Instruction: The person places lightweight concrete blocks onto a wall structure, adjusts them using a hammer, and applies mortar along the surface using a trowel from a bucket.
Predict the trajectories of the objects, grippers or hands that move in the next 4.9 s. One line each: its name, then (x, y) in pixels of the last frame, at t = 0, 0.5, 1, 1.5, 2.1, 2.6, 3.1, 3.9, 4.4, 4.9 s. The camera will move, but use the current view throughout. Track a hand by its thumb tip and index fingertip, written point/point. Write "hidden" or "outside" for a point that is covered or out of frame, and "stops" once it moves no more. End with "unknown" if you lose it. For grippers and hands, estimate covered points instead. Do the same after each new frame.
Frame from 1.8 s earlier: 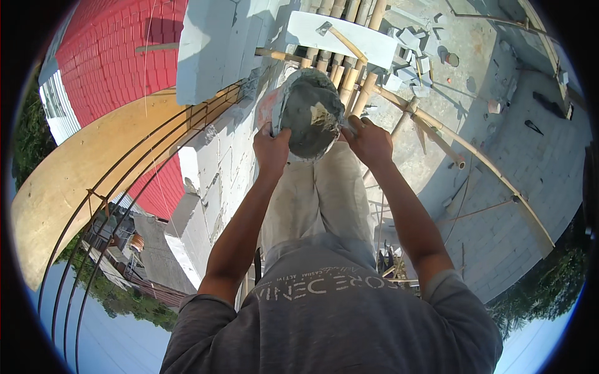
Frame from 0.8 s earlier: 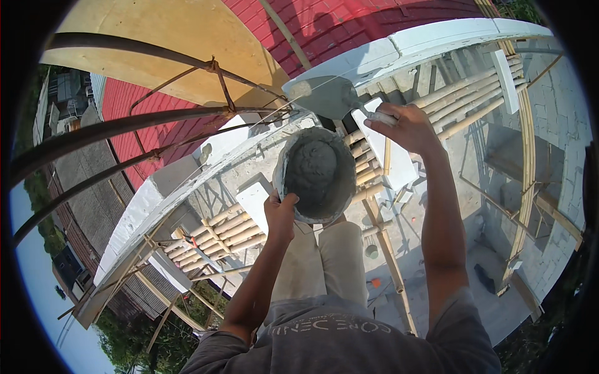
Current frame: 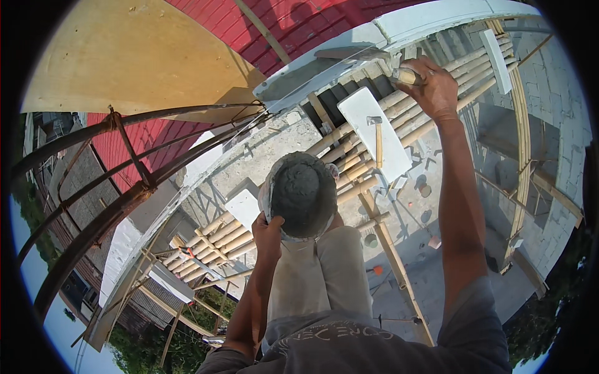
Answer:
mortar bucket: (299, 195) (295, 192) (316, 179) (323, 171) (312, 172) (308, 179) (305, 177) (313, 177) (322, 171) (335, 155)
wooden-handled trowel: (376, 59) (336, 120) (353, 177) (346, 180) (418, 29) (377, 57) (413, 44) (464, 23) (438, 47) (360, 163)
left hand: (281, 217)/(281, 209) (274, 211)/(275, 203) (296, 196)/(296, 186) (301, 187)/(302, 178) (287, 192)/(287, 179) (284, 198)/(284, 187) (281, 198)/(281, 187) (289, 196)/(289, 186) (298, 189)/(299, 179) (316, 173)/(316, 162)
right hand: (398, 84)/(403, 67) (338, 126)/(349, 117) (354, 197)/(361, 186) (353, 198)/(358, 188) (412, 32)/(401, 39) (387, 51)/(363, 53) (410, 49)/(397, 59) (472, 26)/(458, 20) (447, 46)/(430, 49) (366, 178)/(372, 167)

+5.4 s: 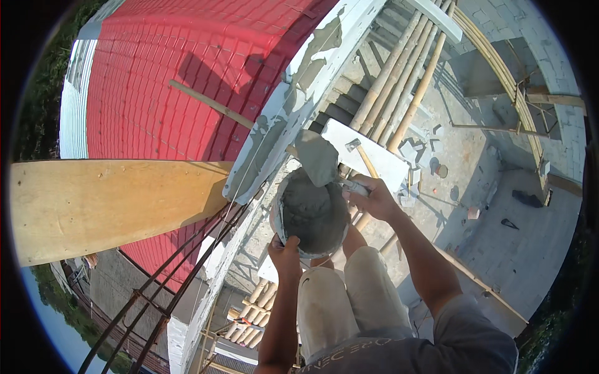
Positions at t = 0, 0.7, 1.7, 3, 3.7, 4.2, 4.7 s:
mortar bucket: (311, 213) (320, 223) (309, 222) (302, 246) (284, 244) (287, 246) (306, 241)
wooden-handled trowel: (332, 175) (336, 33) (341, 206) (275, 184) (319, 175) (287, 107) (340, 210)
left hand: (296, 236)/(294, 227) (297, 246)/(295, 237) (301, 238)/(300, 230) (292, 254)/(290, 249) (287, 257)/(285, 250) (286, 260)/(284, 253) (288, 256)/(288, 246)
right hand: (346, 193)/(346, 186) (351, 23)/(334, 26) (346, 220)/(355, 216) (275, 174)/(263, 193) (314, 209)/(314, 195) (301, 129)/(299, 128) (354, 238)/(351, 217)

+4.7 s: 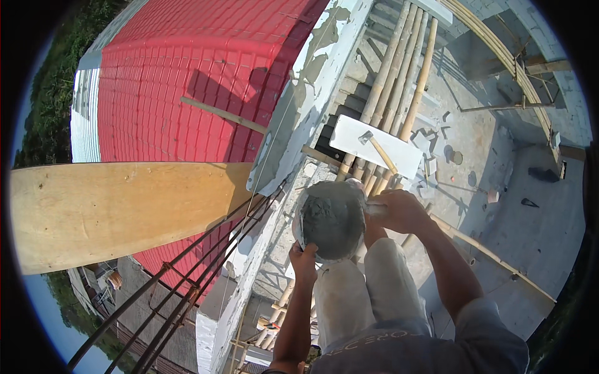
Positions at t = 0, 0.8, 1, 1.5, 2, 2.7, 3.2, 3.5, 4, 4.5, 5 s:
mortar bucket: (329, 220) (358, 214) (359, 201) stops
wooden-handled trowel: (360, 202) (353, 222) stops
wooden-handled hammer: (380, 151) (380, 151) (380, 151) (380, 151) (385, 157) (384, 196) stops
white lightweight concrete block: (376, 146) (376, 146) (376, 146) (376, 146) (376, 146) (372, 158) (369, 153) (371, 156) (400, 231) (393, 290) (396, 289)
left hand: (314, 245)/(313, 236) (331, 222)/(333, 215) (336, 203)/(333, 201) (333, 196)/(328, 200) (342, 160)/(336, 166) (341, 134)/(321, 132) (342, 124)/(334, 127) (343, 128)/(340, 129) (358, 205)/(345, 196) (309, 312)/(281, 275) (284, 347)/(244, 304)
right hand: (376, 217)/(371, 197) (379, 207)/(376, 209) (375, 200)/(379, 203) (378, 189)/(378, 194) (384, 162)/(390, 154) (393, 204)/(395, 200) (415, 158)/(414, 162) (425, 163)/(423, 166) (484, 249)/(473, 243) (499, 280)/(489, 265) (524, 259)/(512, 237)

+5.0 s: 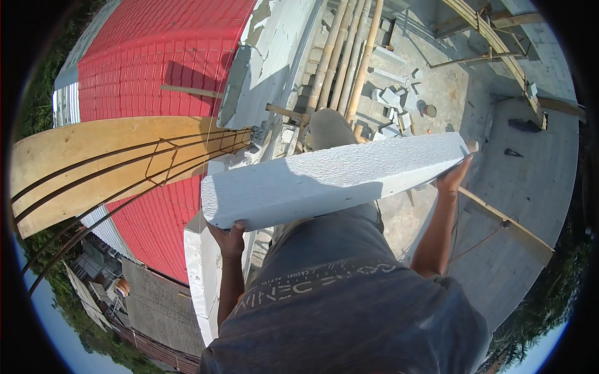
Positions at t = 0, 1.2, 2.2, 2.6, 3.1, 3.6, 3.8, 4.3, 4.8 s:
white lightweight concrete block: (337, 180) (298, 28) (208, 11) (223, 18) (230, 25) (230, 25) (229, 25) (231, 27) (231, 31)
left hand: (239, 220)/(213, 200) (223, 84)/(184, 102) (201, 82)/(165, 96) (214, 91)/(181, 100) (221, 102)/(193, 110) (222, 105)/(195, 112) (221, 107)/(195, 112) (223, 111)/(196, 115) (223, 113)/(194, 117)
right hand: (471, 152)/(455, 138) outside outside outside outside outside stops

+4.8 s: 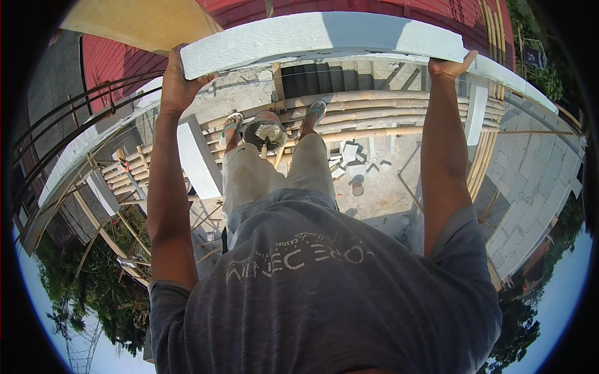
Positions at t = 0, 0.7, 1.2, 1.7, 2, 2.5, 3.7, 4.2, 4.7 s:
left hand: (214, 70)/(192, 41) (210, 56)/(193, 34) (200, 48)/(197, 36) (216, 91)/(201, 82) (219, 77)/(199, 68) (220, 73)/(205, 63) (211, 79)/(203, 72) stops
right hand: (476, 51)/(457, 31) (512, 69)/(496, 44) (462, 51)/(475, 50) (452, 43)/(466, 41) stops

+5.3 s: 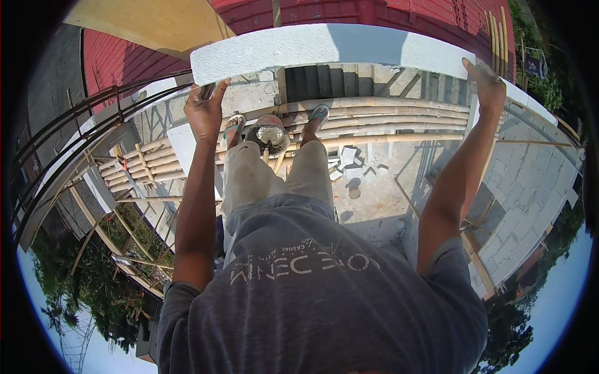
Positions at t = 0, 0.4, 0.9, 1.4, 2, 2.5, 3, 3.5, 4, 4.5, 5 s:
wooden-handled hammer: (280, 159) (280, 159) (280, 159) (280, 159) (280, 159) (280, 159) (304, 159) (334, 160) (370, 161) (369, 102) (361, 90)
white lightweight concrete block: (335, 45) (335, 44) (337, 40) (381, 43) stops
left hand: (227, 80)/(217, 76) (226, 80)/(216, 75) (231, 77)/(219, 76) (235, 119)/(220, 105) (272, 133)/(281, 116) (245, 145)/(251, 127) (235, 155)/(246, 134) (248, 153)/(257, 134) (339, 77)/(382, 40) (321, 59)/(369, 33) (317, 58)/(367, 34)
right hand: (465, 59)/(477, 58) (465, 60)/(478, 58) (466, 59)/(480, 59) (391, 99)/(399, 91) (330, 171)/(330, 171) (284, 171)/(283, 173) (307, 130)/(310, 128) (299, 151)/(302, 151) (351, 151)/(346, 148) (365, 87)/(360, 83) (361, 65)/(355, 63)

